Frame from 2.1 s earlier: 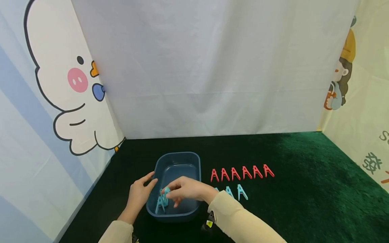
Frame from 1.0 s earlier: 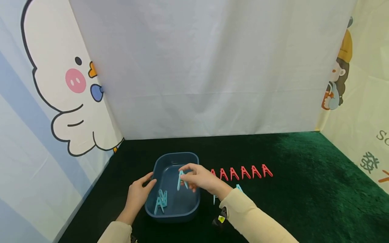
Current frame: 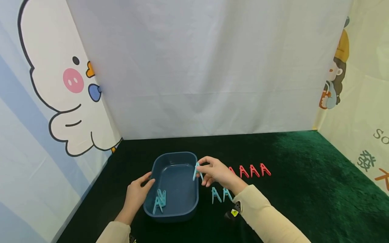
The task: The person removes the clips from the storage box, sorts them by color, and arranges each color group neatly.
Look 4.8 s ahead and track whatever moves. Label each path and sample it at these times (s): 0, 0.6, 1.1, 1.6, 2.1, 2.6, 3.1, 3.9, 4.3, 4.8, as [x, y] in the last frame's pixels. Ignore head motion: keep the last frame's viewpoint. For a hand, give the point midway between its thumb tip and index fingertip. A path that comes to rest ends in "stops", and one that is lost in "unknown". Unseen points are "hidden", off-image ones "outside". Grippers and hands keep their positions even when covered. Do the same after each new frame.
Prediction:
light blue clothespin: [198, 171] [209, 166] [219, 164] [226, 164] [233, 166] [239, 167] [245, 170] [250, 182] [250, 185] [250, 188]
right hand: [194, 163] [206, 159] [215, 158] [221, 158] [228, 160] [233, 160] [239, 164] [243, 173] [242, 176] [243, 179]

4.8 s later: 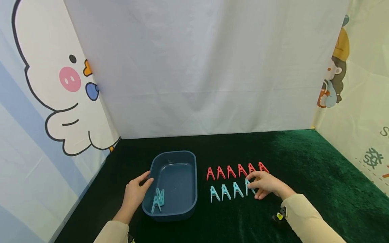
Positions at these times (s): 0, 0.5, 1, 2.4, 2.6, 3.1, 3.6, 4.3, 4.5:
right hand: [241, 178] [241, 179] [243, 174] [212, 149] [205, 149] [192, 153] [182, 159] [171, 173] [167, 177]

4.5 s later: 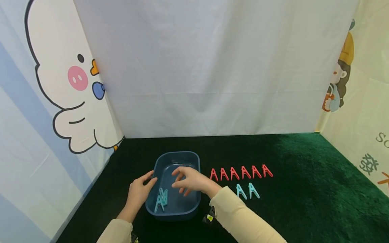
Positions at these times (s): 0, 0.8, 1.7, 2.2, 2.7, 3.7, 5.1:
light blue clothespin: [163, 196] [163, 196] [162, 202] [161, 198] [168, 179] [187, 170] [213, 163]
right hand: [171, 177] [163, 192] [163, 201] [162, 195] [167, 177] [185, 168] [211, 161]

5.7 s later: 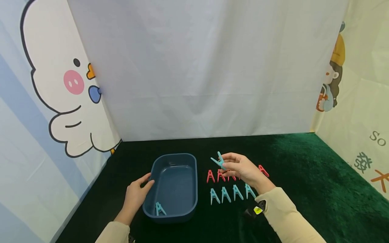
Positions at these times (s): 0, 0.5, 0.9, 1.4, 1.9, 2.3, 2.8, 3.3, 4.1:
light blue clothespin: [219, 161] [226, 161] [231, 163] [237, 165] [247, 166] [248, 168] [254, 174] [258, 180] [260, 186]
right hand: [217, 159] [223, 158] [227, 158] [233, 156] [240, 157] [243, 159] [247, 164] [250, 170] [251, 177]

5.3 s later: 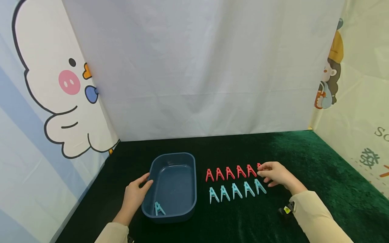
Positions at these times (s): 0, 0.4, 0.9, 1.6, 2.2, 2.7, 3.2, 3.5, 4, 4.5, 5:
right hand: [252, 168] [245, 157] [227, 145] [203, 143] [187, 150] [173, 161] [165, 174] [159, 182] [156, 196] [156, 202] [156, 206]

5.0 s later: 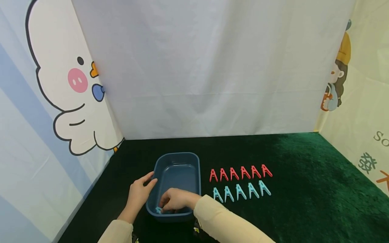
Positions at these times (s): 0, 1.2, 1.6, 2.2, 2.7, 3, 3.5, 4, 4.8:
light blue clothespin: [159, 210] [161, 212] [160, 209] [165, 197] [175, 180] [179, 174] [190, 164] [208, 159] [230, 154]
right hand: [161, 204] [157, 203] [157, 196] [162, 185] [173, 173] [178, 168] [189, 159] [205, 155] [226, 150]

